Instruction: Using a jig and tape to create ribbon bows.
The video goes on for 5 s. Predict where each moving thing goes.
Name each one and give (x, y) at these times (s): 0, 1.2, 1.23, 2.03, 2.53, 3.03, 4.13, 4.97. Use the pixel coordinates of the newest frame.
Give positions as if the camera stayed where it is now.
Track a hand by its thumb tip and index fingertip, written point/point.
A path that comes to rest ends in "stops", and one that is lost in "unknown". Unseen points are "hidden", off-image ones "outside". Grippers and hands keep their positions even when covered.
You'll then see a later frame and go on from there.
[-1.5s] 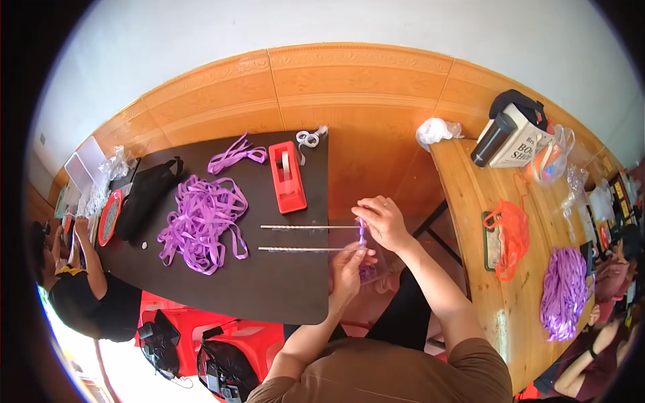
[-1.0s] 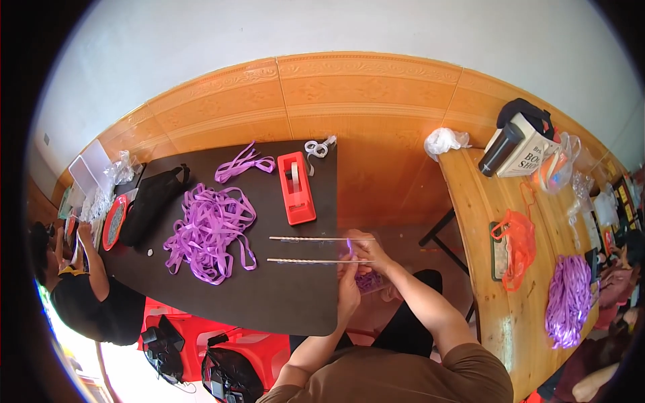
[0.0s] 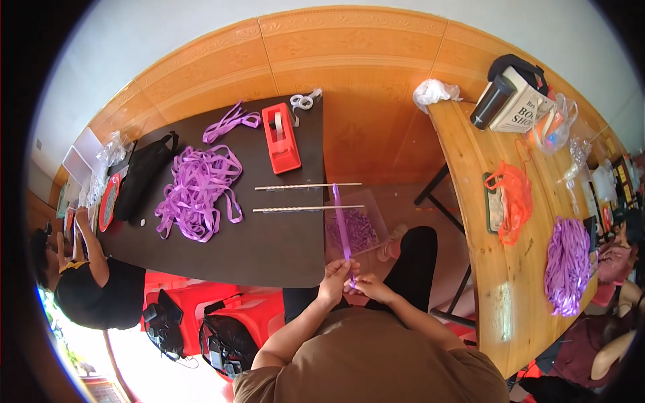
purple ribbon strip: (343, 234) (344, 243) (344, 243) (347, 241) (345, 238) (343, 235) (343, 170) (344, 202)
left hand: (346, 263)/(353, 263) (348, 291)/(358, 293) (348, 291)/(358, 293) (345, 252)/(352, 247) (345, 251)/(353, 248) (343, 264)/(352, 264) (351, 218)/(355, 210) (342, 198)/(337, 185)
right hand: (353, 284)/(347, 287) (350, 281)/(347, 284) (350, 285)/(348, 287) (353, 304)/(352, 305) (354, 297)/(351, 296) (352, 252)/(344, 241) (339, 154)/(340, 160) (340, 195)/(335, 196)

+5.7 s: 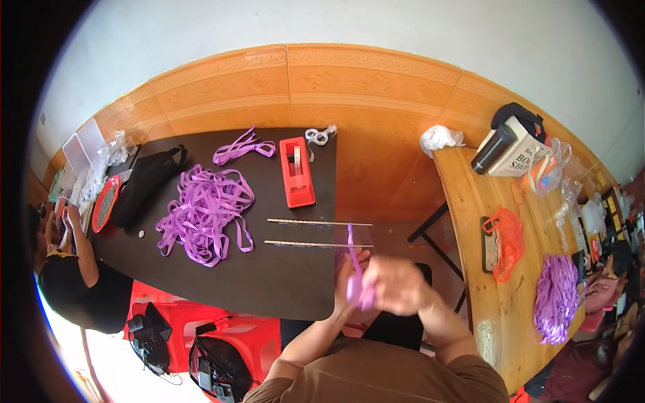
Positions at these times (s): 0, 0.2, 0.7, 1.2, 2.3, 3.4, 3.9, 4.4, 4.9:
purple ribbon strip: (356, 265) (353, 283) (354, 274) (347, 242) (350, 258) (351, 266) (349, 274) stops
left hand: (343, 257)/(357, 251) (341, 255)/(356, 250) (350, 247)/(352, 240) (348, 250)/(349, 248) (350, 251)/(352, 248) (357, 284)/(357, 284) (354, 293)/(354, 296) (348, 299)/(349, 302) (348, 298)/(349, 303)
right hand: (364, 300)/(363, 297) (355, 325)/(355, 322) (360, 317)/(359, 314) (367, 269)/(365, 260) (352, 293)/(350, 292) (356, 322)/(352, 314) (364, 325)/(355, 317) (367, 323)/(363, 312) (354, 323)/(353, 317)

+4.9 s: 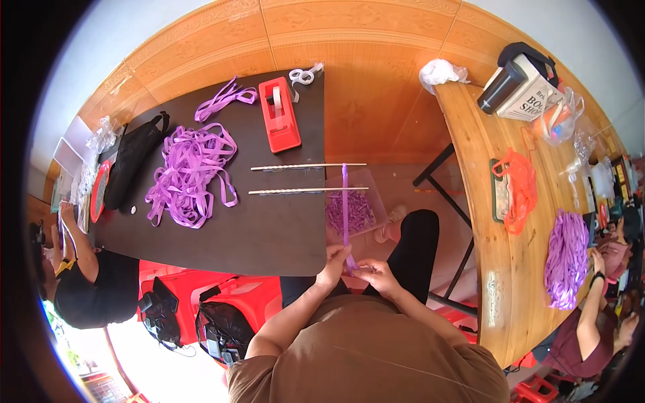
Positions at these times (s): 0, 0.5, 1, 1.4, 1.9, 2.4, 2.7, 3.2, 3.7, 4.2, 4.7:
purple ribbon strip: (346, 222) (350, 221) (351, 217) (351, 215) (352, 221) (350, 223) (350, 221) (349, 217) (350, 210) (349, 222) (343, 222)
left hand: (349, 247)/(350, 253) (355, 258)/(357, 257) (347, 254)/(344, 251) (348, 263)/(349, 261) (348, 280)/(349, 281) (348, 286)/(348, 286) (348, 287)/(349, 287) (350, 275)/(350, 275) (352, 262)/(353, 261) (345, 280)/(347, 281) (345, 283)/(345, 283)
right hand: (357, 275)/(355, 268) (358, 280)/(354, 278) (359, 265)/(358, 265) (362, 264)/(361, 259) (353, 267)/(348, 263) (351, 269)/(344, 268) (349, 234)/(345, 233) (347, 223)/(343, 225) (343, 233)/(342, 235) (348, 200)/(348, 199) (338, 192)/(341, 184)

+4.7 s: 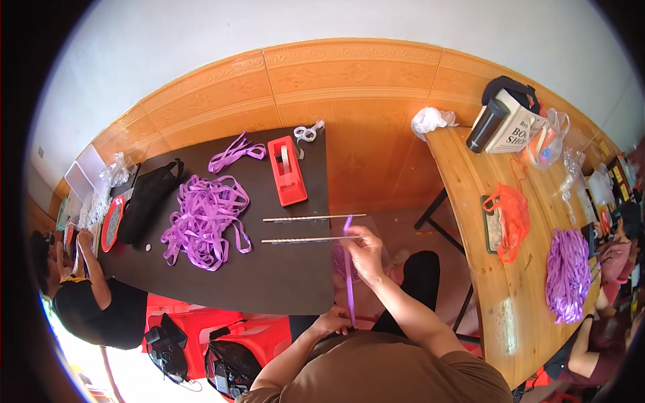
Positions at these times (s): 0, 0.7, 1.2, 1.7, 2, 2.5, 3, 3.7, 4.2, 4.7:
purple ribbon strip: (348, 267) (347, 271) (351, 259) (346, 259) (349, 268) (350, 279) (341, 203) (345, 234) (345, 234) (347, 245)
left hand: (352, 323)/(352, 324) (355, 332)/(358, 330) (347, 304)/(349, 293) (353, 294)/(365, 299) (352, 298)/(366, 307) (338, 314)/(370, 324) (359, 266)/(366, 264) (345, 230)/(345, 220) (351, 251)/(359, 249) (353, 286)/(362, 288)
right hand: (342, 240)/(344, 232) (345, 266)/(343, 266) (358, 289)/(355, 293) (380, 283)/(379, 279) (357, 285)/(348, 275) (352, 260)/(346, 254) (340, 185)/(339, 191) (344, 231)/(343, 231) (377, 252)/(376, 246) (359, 276)/(352, 265)

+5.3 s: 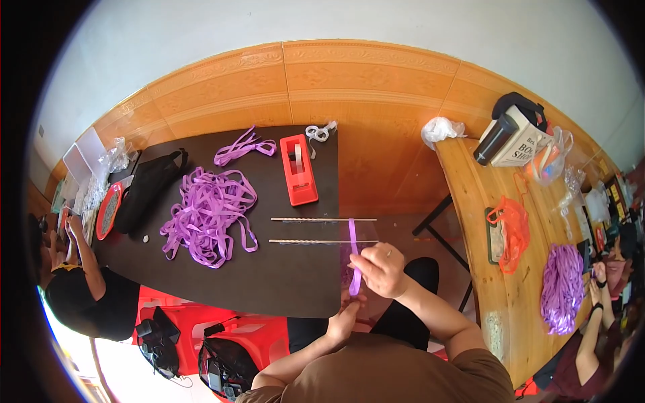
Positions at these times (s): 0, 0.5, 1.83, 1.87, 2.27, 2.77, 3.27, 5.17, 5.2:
purple ribbon strip: (355, 257) (354, 214) (348, 231) (348, 231) (350, 233) stops
left hand: (359, 303)/(361, 293) (363, 254)/(361, 244) (351, 242)/(354, 230) (350, 242)/(353, 231) (347, 245)/(355, 234) (353, 257)/(361, 257) (337, 249)/(361, 244) (333, 245)/(364, 238) (332, 246)/(363, 239)
right hand: (358, 264)/(355, 257) (348, 202)/(349, 209) (354, 252)/(351, 249) (355, 252)/(351, 250) (354, 252)/(354, 253) (353, 251)/(353, 255) (356, 249)/(355, 253) (316, 194)/(321, 202) (320, 196)/(325, 204)

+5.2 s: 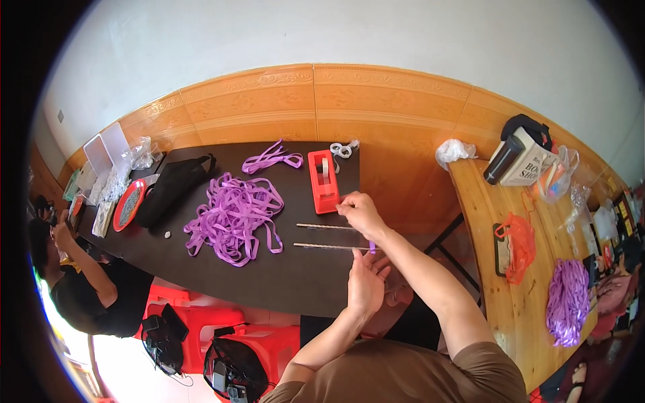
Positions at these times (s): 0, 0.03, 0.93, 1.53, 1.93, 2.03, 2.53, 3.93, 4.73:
left hand: (352, 252)/(381, 247) (351, 252)/(379, 248) (351, 252)/(374, 250) (355, 255)/(373, 252) (360, 255)/(371, 248) (359, 256)/(370, 249) (362, 256)/(371, 248) (374, 265)/(377, 251) (369, 262)/(379, 252)
right hand: (338, 205)/(342, 213) (341, 207)/(345, 215) (371, 240)/(376, 243) (369, 243)/(376, 241) (363, 237)/(380, 241) (360, 233)/(380, 242) (362, 231)/(380, 243) (369, 239)/(382, 245) (369, 237)/(379, 242)

